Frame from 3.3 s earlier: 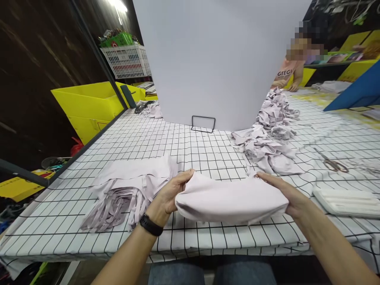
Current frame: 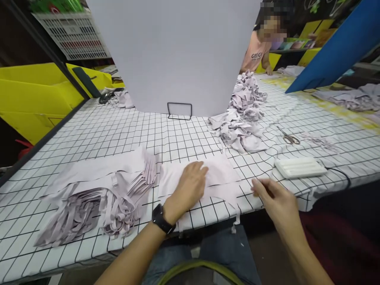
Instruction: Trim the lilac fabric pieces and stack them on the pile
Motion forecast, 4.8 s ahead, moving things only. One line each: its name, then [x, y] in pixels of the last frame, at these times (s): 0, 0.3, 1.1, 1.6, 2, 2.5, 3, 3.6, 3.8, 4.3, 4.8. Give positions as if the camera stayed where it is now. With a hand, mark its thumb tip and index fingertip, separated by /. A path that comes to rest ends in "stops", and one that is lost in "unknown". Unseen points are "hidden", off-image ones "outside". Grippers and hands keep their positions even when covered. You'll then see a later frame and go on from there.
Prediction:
lilac fabric piece with straps: [211, 184] [192, 178] [191, 180] [191, 180] [192, 180] [194, 183] [197, 183] [199, 184] [200, 184] [198, 182] [199, 172]
small orange-handled tool: hidden [251, 225] hidden hidden outside outside [270, 255] [261, 254] hidden hidden hidden
left hand: [202, 176]/[207, 170] [244, 200]/[239, 177] unknown
right hand: [252, 181]/[253, 190] [236, 218]/[235, 220] [255, 240]/[246, 234] [248, 239]/[245, 251] outside/[261, 280] outside [285, 254]/[264, 237] [256, 239]/[246, 241] [254, 246]/[243, 251] [251, 233]/[245, 237] [234, 194]/[237, 206]

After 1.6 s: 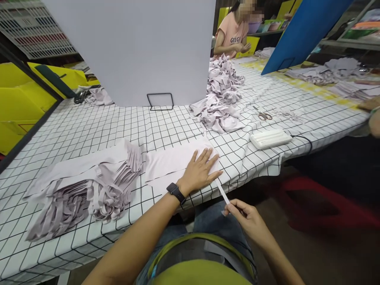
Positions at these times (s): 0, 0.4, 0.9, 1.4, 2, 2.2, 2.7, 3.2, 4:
lilac fabric piece with straps: [176, 164] [176, 163] [177, 165] [179, 164] [182, 164] [182, 165] [182, 164] [183, 155] [180, 154]
small orange-handled tool: hidden [249, 245] [270, 256] [241, 209] [234, 209] hidden hidden hidden [207, 169]
right hand: [227, 203]/[226, 214] [248, 233]/[239, 233] [284, 245]/[265, 238] [250, 204]/[238, 198] [229, 198]/[224, 204] [228, 204]/[222, 211] [227, 196]/[224, 201] [213, 168]/[216, 178] [200, 158]/[205, 168]

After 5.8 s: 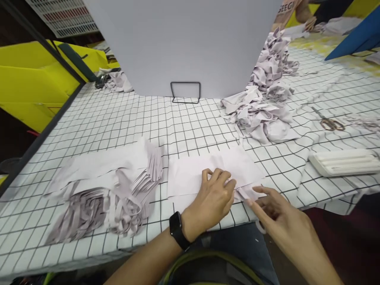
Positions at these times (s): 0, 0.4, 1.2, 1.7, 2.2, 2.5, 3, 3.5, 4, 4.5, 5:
lilac fabric piece with straps: [209, 169] [211, 205] [205, 220] [204, 230] [207, 195] [208, 188] [209, 177] [206, 171] stops
small orange-handled tool: hidden hidden hidden hidden hidden hidden [221, 229] [208, 205] stops
left hand: [231, 191]/[233, 188] [188, 207]/[191, 201] [199, 222]/[197, 208] [199, 240]/[205, 229] [215, 246]/[217, 252] [207, 232]/[208, 243] [193, 192]/[199, 192] [196, 187]/[199, 194] [197, 189]/[198, 199] stops
right hand: [249, 201]/[253, 192] [202, 244]/[197, 233] outside outside/[222, 260] [217, 247]/[214, 257] [211, 242]/[209, 235] [207, 205]/[211, 220] [198, 185]/[205, 196] [199, 185]/[206, 199] [199, 184]/[207, 200] [195, 186]/[206, 201]

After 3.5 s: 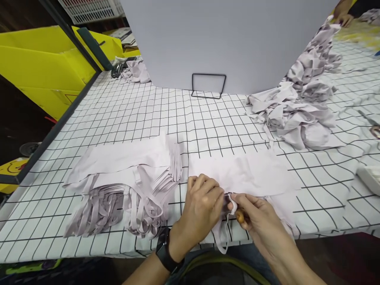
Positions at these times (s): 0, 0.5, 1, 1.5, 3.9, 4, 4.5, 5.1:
lilac fabric piece with straps: [242, 178] [241, 177] [243, 177] [244, 179] [37, 262] [82, 203] [124, 160] [110, 165]
left hand: [221, 192]/[225, 199] [223, 194]/[223, 205] [223, 195]/[223, 205] [222, 196]/[221, 206] outside [33, 167]/[36, 161] [89, 152]/[89, 144] [205, 176]/[211, 165]
right hand: [228, 191]/[233, 204] [228, 191]/[234, 206] [228, 190]/[235, 208] [225, 192]/[235, 210] [173, 167]/[178, 161] [155, 157]/[164, 155] [163, 140]/[165, 142] [301, 127]/[295, 124]

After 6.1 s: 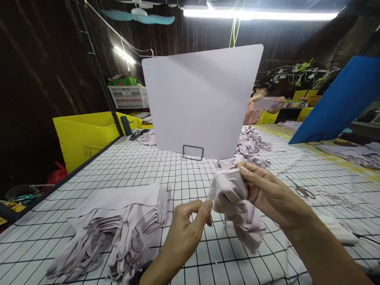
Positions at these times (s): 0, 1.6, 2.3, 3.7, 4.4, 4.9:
lilac fabric piece with straps: [235, 204] [221, 225] [226, 219] [222, 219] [227, 221] [226, 219]
left hand: [211, 196]/[211, 218] [203, 216]/[199, 241] unknown
right hand: [238, 167]/[239, 175] [258, 174]/[262, 182] [266, 158]/[270, 163] [260, 173]/[265, 177] [252, 172]/[253, 176] [256, 174]/[255, 176]

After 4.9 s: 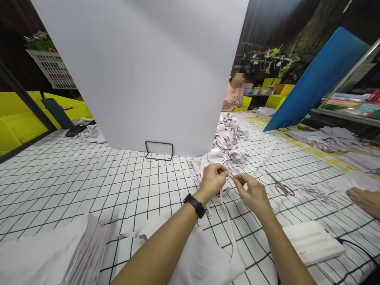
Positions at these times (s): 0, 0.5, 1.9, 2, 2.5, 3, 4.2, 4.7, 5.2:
lilac fabric piece with straps: [199, 255] [191, 275] outside outside outside outside outside outside outside
left hand: [227, 175]/[230, 176] [158, 239]/[166, 242] outside outside unknown
right hand: [237, 179]/[235, 181] [229, 242]/[226, 238] outside/[190, 248] outside/[196, 249] outside outside/[186, 249] outside/[199, 272] [229, 264]/[226, 258] [219, 271]/[224, 275]

